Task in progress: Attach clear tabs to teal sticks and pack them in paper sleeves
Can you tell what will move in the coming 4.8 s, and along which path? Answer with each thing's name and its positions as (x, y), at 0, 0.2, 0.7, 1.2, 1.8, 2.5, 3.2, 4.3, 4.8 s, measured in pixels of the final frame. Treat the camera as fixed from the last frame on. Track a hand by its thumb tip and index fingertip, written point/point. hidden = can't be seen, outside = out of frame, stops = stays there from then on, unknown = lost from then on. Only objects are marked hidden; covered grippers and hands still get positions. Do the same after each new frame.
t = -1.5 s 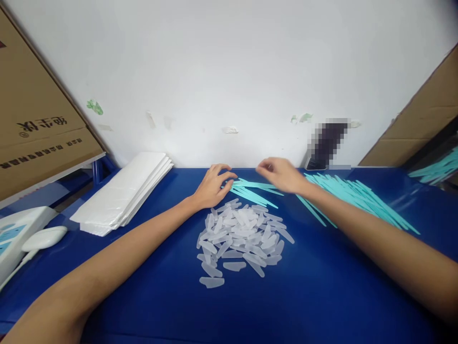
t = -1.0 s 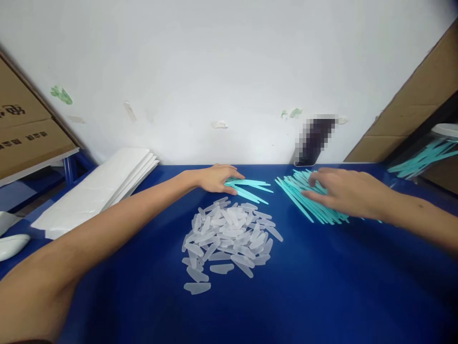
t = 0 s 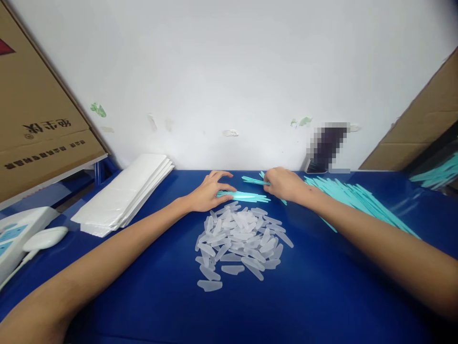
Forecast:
bunch of teal sticks: (245, 197) (245, 197) (245, 197) (239, 194) (236, 189) (236, 188) (232, 190) stops
small bunch of teal sticks: (259, 183) (264, 180) (236, 186) hidden hidden hidden hidden hidden hidden
left hand: (234, 198)/(237, 193) (228, 189)/(232, 186) (215, 176)/(219, 173) (228, 200)/(235, 183) (231, 193)/(234, 182) (219, 189)/(227, 191) (218, 198)/(221, 194) (220, 198)/(228, 190) (217, 192)/(221, 187)
right hand: (269, 187)/(270, 190) (269, 187)/(270, 187) (246, 187)/(239, 186) (249, 186)/(248, 184) (241, 191)/(237, 183) (243, 197)/(240, 195) (242, 198)/(238, 198) (241, 196)/(236, 194) (243, 191)/(237, 189)

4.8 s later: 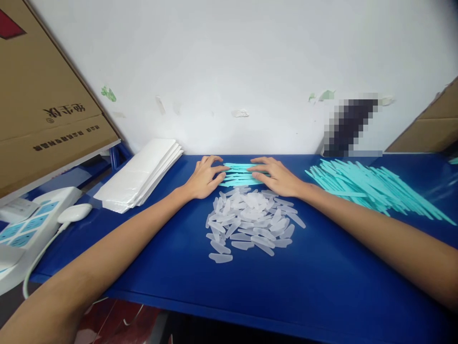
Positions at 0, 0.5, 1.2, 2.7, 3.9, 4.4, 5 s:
right hand: (252, 174)/(246, 172) (252, 173)/(246, 172) (251, 176)/(246, 175) (252, 172)/(247, 171) (249, 173)/(245, 167) (250, 169)/(250, 171) (275, 168)/(290, 172)

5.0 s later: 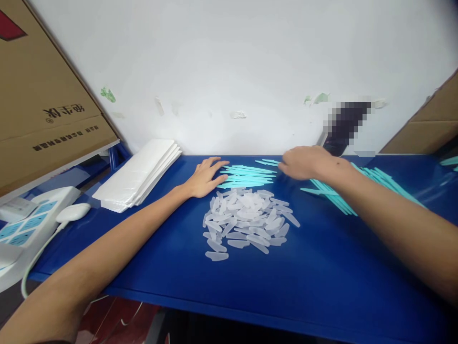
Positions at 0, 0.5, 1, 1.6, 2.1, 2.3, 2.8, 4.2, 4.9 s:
bunch of teal sticks: (246, 177) (241, 176) (236, 176) (244, 177) stops
clear plastic tab: hidden hidden hidden (226, 189) (227, 178) (218, 170) (218, 174) (219, 173) (225, 173)
left hand: (228, 175)/(230, 164) (229, 187)/(231, 168) (218, 167)/(222, 167) (226, 193)/(229, 194) (227, 179)/(224, 179) (220, 171)/(216, 169) (219, 169)/(219, 174) (218, 169)/(220, 174) (227, 172)/(226, 177)
right hand: (272, 168)/(287, 173) (251, 185)/(244, 164) (249, 179)/(244, 170) (264, 179)/(264, 185) (256, 184)/(259, 185) (259, 185)/(262, 187) (270, 186)/(273, 189) (269, 178)/(274, 179) (267, 170)/(270, 172)

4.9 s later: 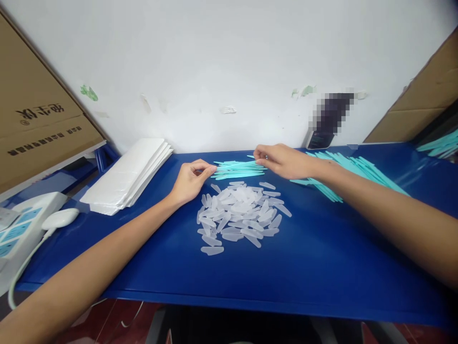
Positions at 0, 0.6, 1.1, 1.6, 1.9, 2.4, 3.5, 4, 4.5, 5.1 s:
clear plastic tab: (216, 188) (216, 188) (215, 188) (216, 188) (205, 184) (203, 165) (212, 169) (214, 170) hidden hidden
left hand: (218, 169)/(218, 174) (214, 183)/(215, 184) (213, 189)/(213, 186) (214, 191)/(217, 188) (206, 188)/(205, 185) (205, 162)/(203, 162) (214, 170)/(211, 169) (216, 172)/(213, 171) (215, 177)/(215, 177) (223, 186)/(214, 198)
right hand: (257, 164)/(260, 166) (262, 174)/(261, 176) (264, 176)/(265, 178) (267, 171)/(270, 173) (265, 171)/(267, 172) (261, 166)/(259, 167) (261, 160)/(259, 163) (257, 163)/(254, 166) (256, 173)/(254, 172) (255, 174)/(259, 176)

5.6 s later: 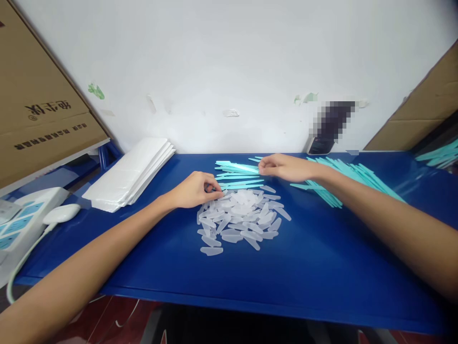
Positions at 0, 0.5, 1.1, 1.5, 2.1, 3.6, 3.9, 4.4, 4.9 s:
clear plastic tab: (221, 193) (203, 164) (208, 165) (210, 164) (217, 171) hidden hidden hidden hidden
clear plastic tab: hidden hidden hidden hidden hidden (202, 163) (207, 172) (209, 166) (208, 165)
left hand: (225, 195)/(222, 196) (210, 162)/(208, 157) (212, 168)/(205, 166) (212, 168)/(205, 168) (220, 177)/(214, 177) (206, 167)/(206, 164) (210, 171)/(205, 171) (208, 169)/(204, 167) (207, 168)/(203, 163)

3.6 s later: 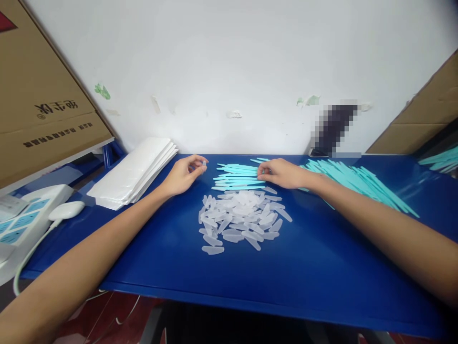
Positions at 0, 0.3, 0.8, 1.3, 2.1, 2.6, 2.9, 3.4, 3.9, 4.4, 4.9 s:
clear plastic tab: (205, 163) (209, 172) (211, 167) (210, 165) (217, 174) hidden hidden hidden hidden hidden hidden
left hand: (208, 167)/(208, 164) (212, 172)/(207, 171) (210, 169)/(206, 167) (209, 168)/(205, 163) (219, 179)/(217, 177) (219, 180)/(218, 180) (219, 181)/(219, 179) (218, 182)/(219, 177) (217, 175)/(215, 178) (219, 178)/(218, 180) (224, 189)/(227, 184)

